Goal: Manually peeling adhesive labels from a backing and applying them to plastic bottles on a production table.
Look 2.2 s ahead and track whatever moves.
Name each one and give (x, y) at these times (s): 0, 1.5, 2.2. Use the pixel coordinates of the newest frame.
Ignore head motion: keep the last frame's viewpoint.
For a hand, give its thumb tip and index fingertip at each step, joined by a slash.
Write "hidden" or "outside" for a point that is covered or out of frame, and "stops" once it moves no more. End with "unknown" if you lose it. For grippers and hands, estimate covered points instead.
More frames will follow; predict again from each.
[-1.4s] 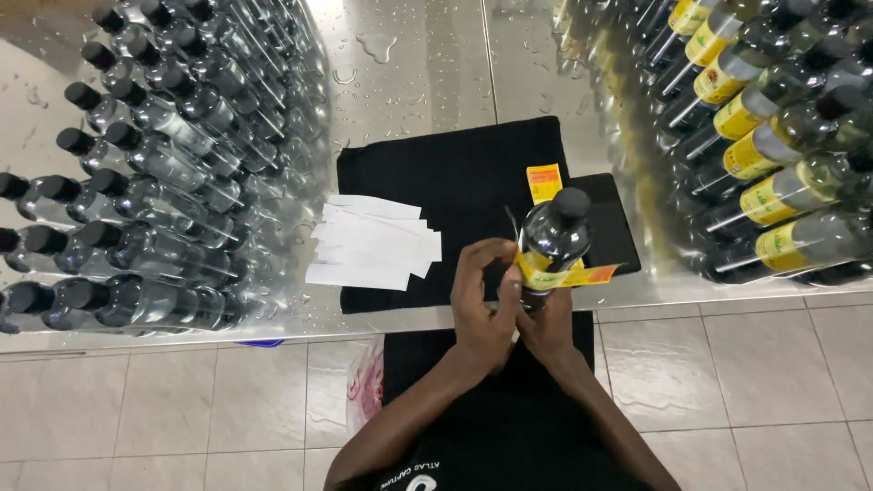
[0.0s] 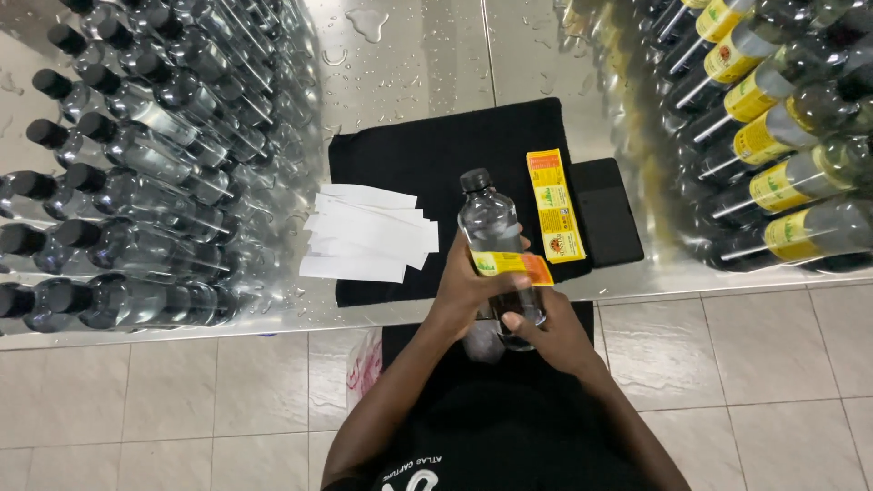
left hand: (526, 283)/(500, 213) (559, 289)/(533, 218) (548, 277)/(517, 210)
right hand: (500, 317)/(504, 286) (514, 306)/(559, 269) (518, 285)/(556, 251)

